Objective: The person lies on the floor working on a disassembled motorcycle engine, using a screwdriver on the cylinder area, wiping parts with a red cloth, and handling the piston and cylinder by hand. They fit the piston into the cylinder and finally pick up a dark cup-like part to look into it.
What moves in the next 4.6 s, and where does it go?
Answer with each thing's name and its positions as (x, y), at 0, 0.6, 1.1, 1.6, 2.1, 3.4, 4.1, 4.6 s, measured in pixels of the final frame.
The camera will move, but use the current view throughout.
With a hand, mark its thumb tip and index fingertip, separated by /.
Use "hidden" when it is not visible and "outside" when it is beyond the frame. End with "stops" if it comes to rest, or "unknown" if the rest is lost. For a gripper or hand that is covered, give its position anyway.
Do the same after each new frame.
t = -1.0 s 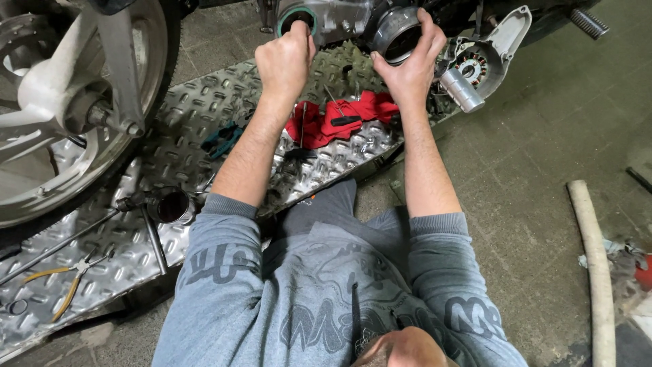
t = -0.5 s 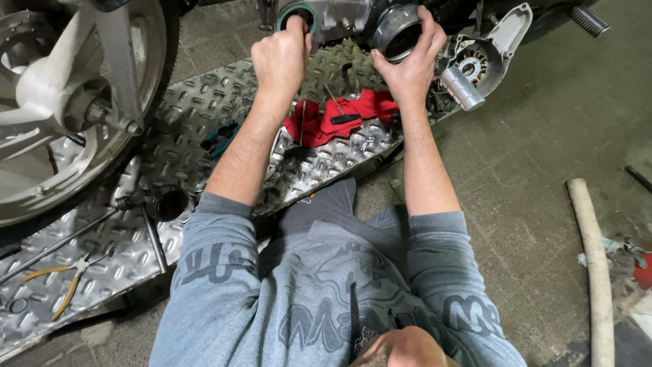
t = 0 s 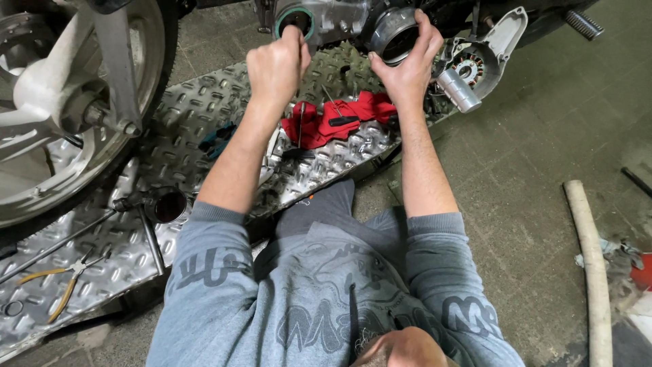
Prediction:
round metal flywheel rotor: (395, 34) (383, 35) (380, 34) (363, 32) (367, 31) (349, 40) (340, 42) (336, 51)
left hand: (303, 43)/(294, 46) (305, 166)/(303, 159) (323, 203)/(320, 193) (321, 200)/(319, 191) (324, 206)/(322, 198) (331, 209)/(317, 212) stops
right hand: (374, 56)/(422, 11) (373, 56)/(418, 12) (381, 44)/(425, 13) (371, 77)/(368, 56) (374, 50)/(414, 2) (373, 62)/(390, 16) (374, 67)/(377, 21) (371, 58)/(385, 22)

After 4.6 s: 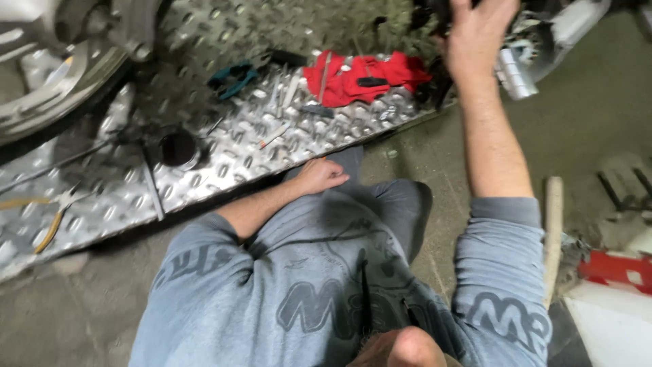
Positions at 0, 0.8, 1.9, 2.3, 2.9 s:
glass cup of dark liquid: (179, 149) (179, 149) (178, 132) (232, 129) (456, 258)
round metal flywheel rotor: (442, 8) (446, 4) hidden hidden (587, 47)
left hand: (347, 179)/(331, 179) (345, 179)/(328, 177) (204, 143)/(145, 115) (253, 156)/(220, 96) (433, 299)/(510, 209)
right hand: (445, 20)/outside (455, 51)/(461, 4) (397, 212)/(399, 206) stops

